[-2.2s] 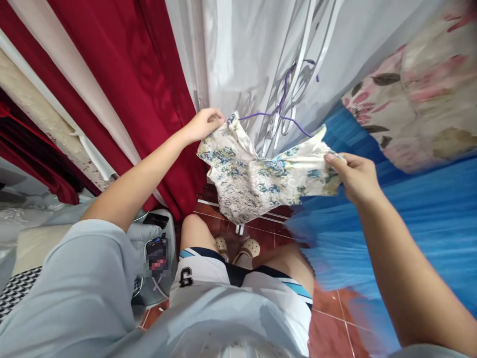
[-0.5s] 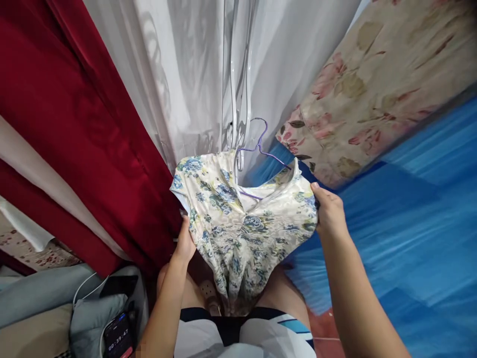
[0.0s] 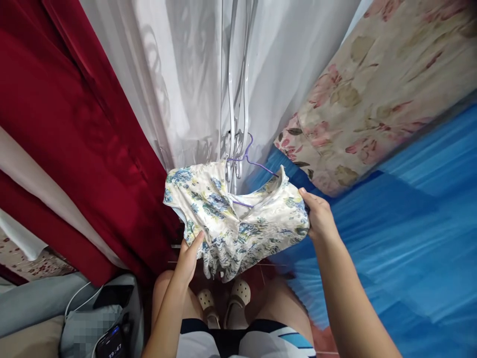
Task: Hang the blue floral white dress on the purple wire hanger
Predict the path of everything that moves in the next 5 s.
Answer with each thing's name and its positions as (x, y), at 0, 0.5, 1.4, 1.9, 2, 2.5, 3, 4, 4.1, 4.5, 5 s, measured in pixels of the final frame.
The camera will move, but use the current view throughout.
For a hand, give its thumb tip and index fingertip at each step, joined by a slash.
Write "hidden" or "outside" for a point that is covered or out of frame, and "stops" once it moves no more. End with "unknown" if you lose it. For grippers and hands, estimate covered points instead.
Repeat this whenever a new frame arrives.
blue floral white dress: (235, 221) (234, 242) (237, 225) (239, 222) (239, 225) (245, 235) (237, 228) (229, 222) (229, 221) (265, 229) (266, 279)
purple wire hanger: (246, 171) (241, 192) (238, 192) stops
left hand: (203, 234)/(197, 224) (205, 259)/(200, 253) (228, 266)/(224, 253) (246, 267)/(253, 258) (247, 269)/(254, 263) (242, 205)/(245, 206) (176, 198)/(183, 197) (161, 208)/(168, 208) unknown
right hand: (300, 192)/(296, 197) (297, 217)/(301, 212) (233, 255)/(233, 263) (250, 207)/(250, 214) (247, 200)/(245, 205) (246, 207)/(248, 214) unknown

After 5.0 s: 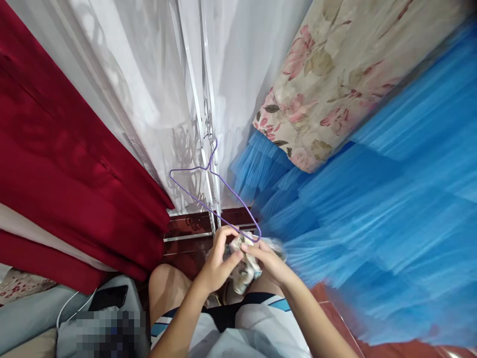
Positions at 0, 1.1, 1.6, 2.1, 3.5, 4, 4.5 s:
blue floral white dress: (247, 264) (216, 248) (215, 222) (221, 213) (185, 243) (195, 245) (194, 234)
purple wire hanger: (210, 184) (210, 184) (210, 184) (216, 177) hidden hidden (198, 177)
left hand: (242, 255)/(243, 242) (187, 244)/(191, 243) (159, 195)/(165, 189) (167, 174)/(177, 170) unknown
right hand: (242, 246)/(241, 254) (233, 200)/(227, 189) (247, 187)/(240, 184) (247, 188)/(240, 185) (244, 272)/(227, 270) (235, 251)/(228, 253) (215, 240)/(214, 244)

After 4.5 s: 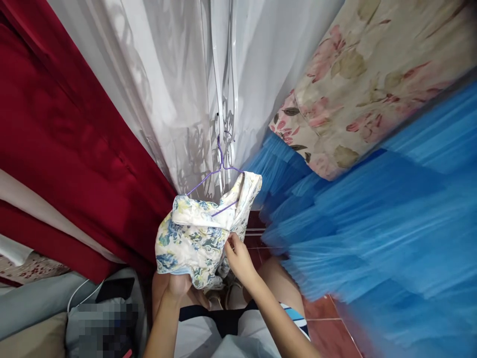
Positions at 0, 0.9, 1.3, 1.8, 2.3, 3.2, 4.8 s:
blue floral white dress: (205, 234) (222, 211) (213, 215) (219, 212) (223, 224) (267, 255) (225, 220)
right hand: (225, 242)/(225, 245) (229, 218)/(230, 228) (229, 189)/(227, 194) (221, 199)/(226, 207) (218, 225)/(223, 230) (271, 227)/(271, 232) (274, 188)/(272, 193)

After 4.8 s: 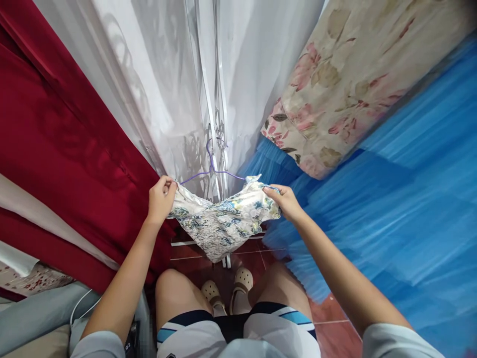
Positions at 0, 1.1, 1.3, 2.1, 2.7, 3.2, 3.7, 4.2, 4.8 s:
blue floral white dress: (222, 221) (217, 251) (230, 228) (219, 222) (227, 217) (228, 216) (229, 224) (226, 209) (237, 222)
purple wire hanger: (212, 179) (241, 190) (238, 189) (230, 185) stops
left hand: (173, 184)/(176, 184) (244, 187)/(251, 189) (198, 201)/(209, 192) (196, 237)/(187, 226) (224, 254)/(223, 247) (239, 256)/(244, 257) (225, 200)/(228, 195) (162, 197)/(166, 198) (173, 185)/(177, 189)
right hand: (266, 188)/(265, 193) (285, 217)/(279, 224) unknown

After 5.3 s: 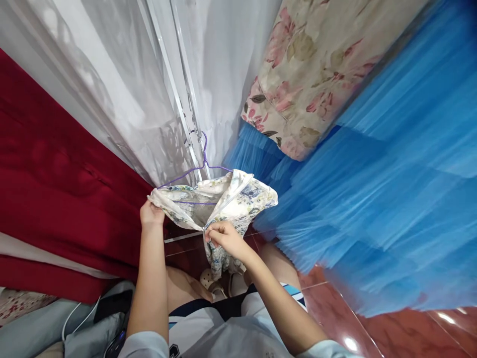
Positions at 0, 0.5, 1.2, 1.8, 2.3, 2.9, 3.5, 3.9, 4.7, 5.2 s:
blue floral white dress: (218, 211) (227, 205) (241, 204) (241, 202) (239, 227) (234, 288) (238, 258) (201, 233) (221, 211) (217, 219)
left hand: (151, 197)/(155, 192) (172, 223)/(175, 221) (229, 207)/(234, 211) (238, 208)/(244, 215) (230, 218)/(237, 222) (216, 271)/(234, 262) (200, 255)/(199, 259) (158, 209)/(165, 201) (168, 193)/(170, 187) (155, 200)/(159, 199)
right hand: (210, 236)/(208, 244) (239, 225)/(239, 234) (256, 219)/(256, 227) (244, 184)/(246, 185) (250, 207)/(247, 216) (238, 288)/(246, 287) (255, 230)/(258, 236) (235, 196)/(228, 183) (263, 180)/(262, 185) unknown

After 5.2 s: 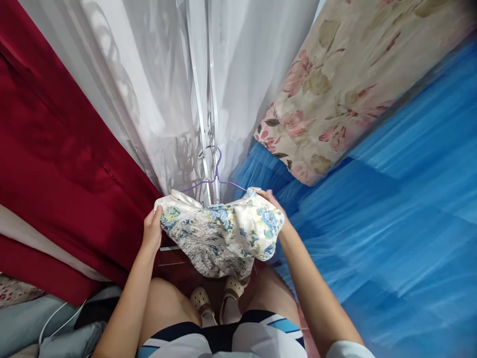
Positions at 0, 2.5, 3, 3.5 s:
blue floral white dress: (220, 234) (203, 253) (204, 241) (202, 237)

